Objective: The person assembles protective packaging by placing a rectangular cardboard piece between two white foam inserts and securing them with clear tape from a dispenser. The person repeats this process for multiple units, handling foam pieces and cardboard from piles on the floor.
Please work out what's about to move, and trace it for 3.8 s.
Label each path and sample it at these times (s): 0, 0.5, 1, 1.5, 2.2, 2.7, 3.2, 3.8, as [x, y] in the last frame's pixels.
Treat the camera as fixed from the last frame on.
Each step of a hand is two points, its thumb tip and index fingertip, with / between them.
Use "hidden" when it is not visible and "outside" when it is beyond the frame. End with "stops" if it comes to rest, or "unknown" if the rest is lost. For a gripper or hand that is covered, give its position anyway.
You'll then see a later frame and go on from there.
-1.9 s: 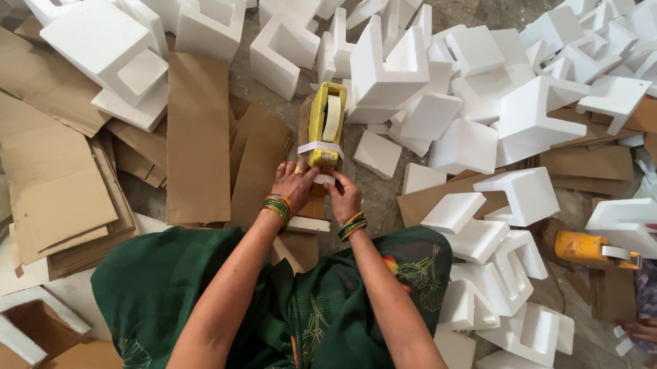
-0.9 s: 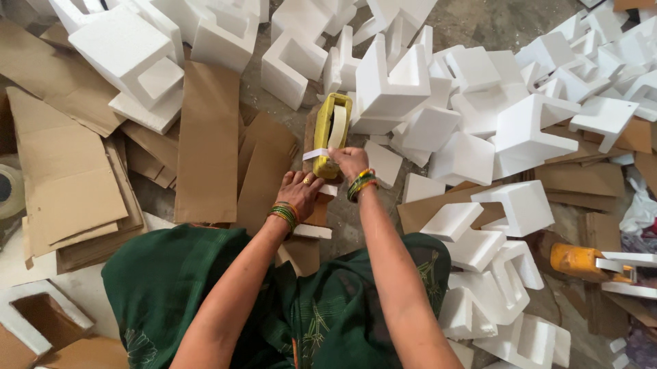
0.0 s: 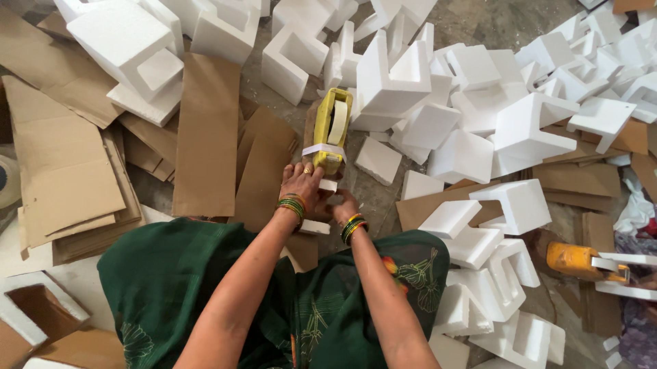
left hand: [324, 195]/[318, 175] [322, 195]/[318, 175] [324, 193]/[316, 172] [302, 192]/[306, 169] [311, 189]/[318, 174] [312, 190]/[318, 168] [321, 194]/[323, 176] [319, 197]/[314, 178]
right hand: [327, 207]/[336, 193] [325, 187]/[328, 185] [327, 194]/[329, 175] [329, 206]/[333, 198] [334, 160]/[336, 159] [318, 199]/[319, 198] [337, 179]/[339, 180] [323, 181]/[330, 178]

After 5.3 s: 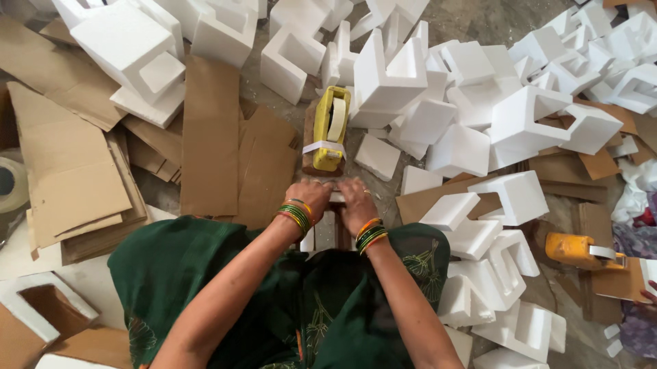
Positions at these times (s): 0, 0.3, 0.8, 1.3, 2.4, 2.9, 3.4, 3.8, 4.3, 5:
foam insert wrapped in brown cardboard: [326, 220] [335, 202] [326, 225] [323, 216] [321, 207] [319, 208] [325, 208] stops
left hand: [323, 202]/[325, 190] [281, 203]/[297, 154] [316, 210]/[313, 182] [318, 201]/[315, 183] [316, 187]/[326, 174] [312, 190]/[322, 175] [316, 190]/[324, 175] [333, 194]/[317, 172] [322, 194]/[314, 172] [305, 194]/[315, 176]
right hand: [345, 207]/[338, 180] [358, 202]/[361, 196] [336, 209]/[341, 187] [327, 204]/[331, 181] [331, 193]/[335, 168] [330, 187]/[330, 185] [332, 216]/[334, 206] [328, 205]/[343, 196] [325, 180]/[328, 184] [331, 202]/[337, 193]

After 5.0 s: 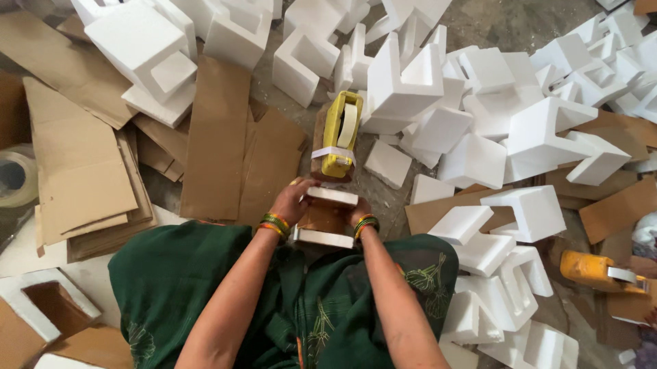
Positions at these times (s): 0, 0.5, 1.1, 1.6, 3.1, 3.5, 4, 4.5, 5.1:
foam insert wrapped in brown cardboard: [326, 216] [335, 222] [329, 219] [337, 225] [318, 213] [323, 204] [329, 201] [333, 200] [336, 237]
left hand: [308, 202]/[319, 184] [320, 205]/[329, 191] [319, 210]/[322, 185] [319, 210]/[321, 197] [303, 223]/[285, 205] [310, 217]/[289, 212] [315, 216]/[300, 220] [318, 217]/[310, 215] [313, 257]/[301, 243]
right hand: [334, 209]/[340, 201] [343, 153]/[343, 154] [325, 223]/[324, 222] [341, 176]/[346, 175] [333, 157]/[336, 156] [313, 256]/[314, 247] [322, 237]/[321, 234] [380, 188]/[369, 184] [347, 178]/[341, 184]

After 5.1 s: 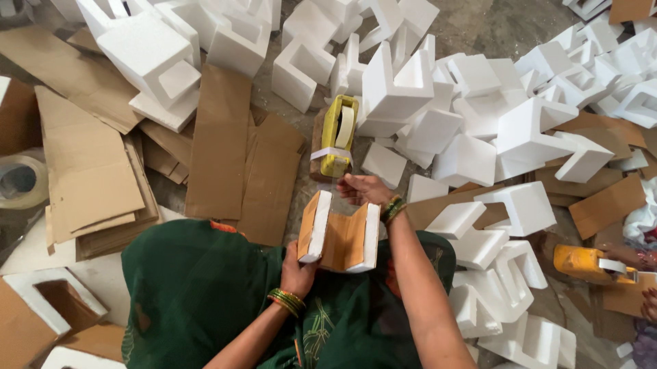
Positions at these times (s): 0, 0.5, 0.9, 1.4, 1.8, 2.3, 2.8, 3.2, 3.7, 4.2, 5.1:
foam insert wrapped in brown cardboard: [339, 236] [347, 253] [348, 259] [349, 292] [340, 257] [6, 139] hidden hidden hidden hidden hidden
long orange and tan cardboard strip: [87, 159] [87, 159] [87, 159] [87, 159] [87, 159] [87, 159] [102, 138] [174, 138] [184, 150] stops
short rectangular cardboard piece: [270, 176] [270, 176] [270, 176] [270, 176] [270, 176] [270, 176] [270, 176] [282, 171] [305, 177] [286, 180] [228, 184]
white U-shaped foam insert: [397, 86] [397, 86] [397, 86] [397, 86] [397, 86] [397, 86] [397, 86] [397, 86] [397, 86] [411, 104] [321, 211]
left hand: [317, 256]/[305, 242] [320, 261]/[306, 232] [326, 254]/[347, 247] [333, 282]/[353, 290] [313, 237]/[320, 222] [125, 150]/[32, 139] [145, 156]/[69, 165] [136, 161]/[203, 145] [270, 192]/[251, 162] [261, 179]/[258, 180] [231, 177]/[251, 176]
right hand: [349, 179]/[343, 185] [352, 174]/[347, 176] [368, 221]/[363, 221] [348, 262]/[340, 229] [343, 207]/[339, 201] [336, 227]/[332, 222] [262, 214]/[266, 197] [263, 225]/[286, 187] [332, 205]/[334, 210] [382, 133]/[398, 120] [332, 230]/[315, 220]

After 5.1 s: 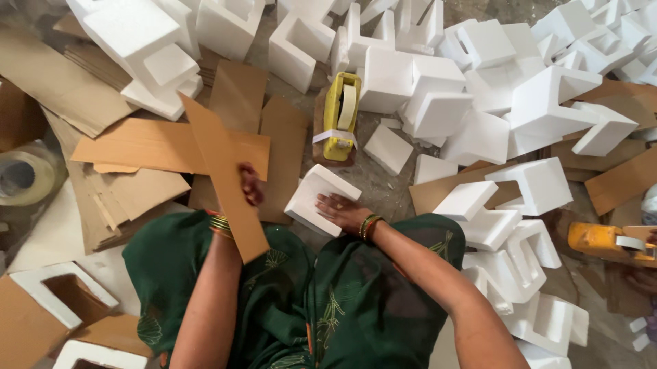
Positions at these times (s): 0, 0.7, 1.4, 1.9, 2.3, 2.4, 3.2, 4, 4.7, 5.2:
short rectangular cardboard piece: [224, 176] [300, 206] [302, 207] [311, 215] [295, 214] [301, 202] [329, 217] [326, 215] [325, 225] [326, 217]
white U-shaped foam insert: [322, 199] [343, 197] [342, 197] [339, 227] [339, 227] [339, 227] [339, 227] [334, 195] [335, 206] [338, 197]
left hand: [227, 169]/[248, 166] [301, 178]/[315, 197] [284, 185]/[279, 194] [291, 188]/[294, 195] [306, 195]/[312, 193] [315, 215]/[323, 206] [315, 210]/[304, 200] [313, 210]/[303, 209] [311, 200]/[314, 190] [317, 203]/[313, 188]
right hand: [336, 217]/[317, 207] [358, 203]/[348, 202] [333, 197]/[327, 194] [345, 183]/[337, 179] [313, 205]/[309, 190] [329, 196]/[323, 190] [342, 218]/[341, 219] [333, 214]/[343, 212] [334, 216]/[348, 208] [341, 206]/[353, 180]

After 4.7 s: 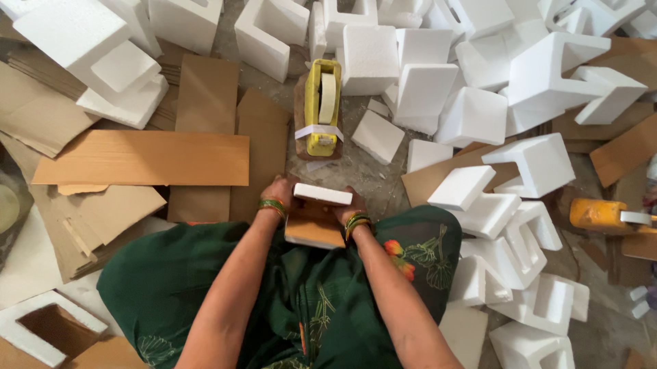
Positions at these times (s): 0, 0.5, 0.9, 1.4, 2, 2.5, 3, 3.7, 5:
short rectangular cardboard piece: [314, 220] [313, 214] [313, 212] [318, 193] [309, 202] [307, 199] [309, 205] [305, 194] [310, 196]
white U-shaped foam insert: [318, 211] [317, 212] [317, 208] [317, 200] [311, 213] [313, 195] [314, 199] [309, 193] [306, 207]
left hand: [299, 192]/[301, 180] [304, 195]/[299, 180] [310, 191]/[314, 170] [294, 191]/[286, 185] [299, 189]/[303, 168] [288, 185]/[277, 167] [293, 185]/[299, 170] [303, 182]/[303, 166] [275, 185]/[263, 157]
right hand: [324, 206]/[339, 197] [330, 199]/[341, 172] [336, 194]/[324, 172] [321, 209]/[346, 187] [327, 198]/[346, 169] [322, 193]/[339, 191] [323, 198]/[331, 191] [318, 178]/[319, 169] [315, 226]/[305, 213]

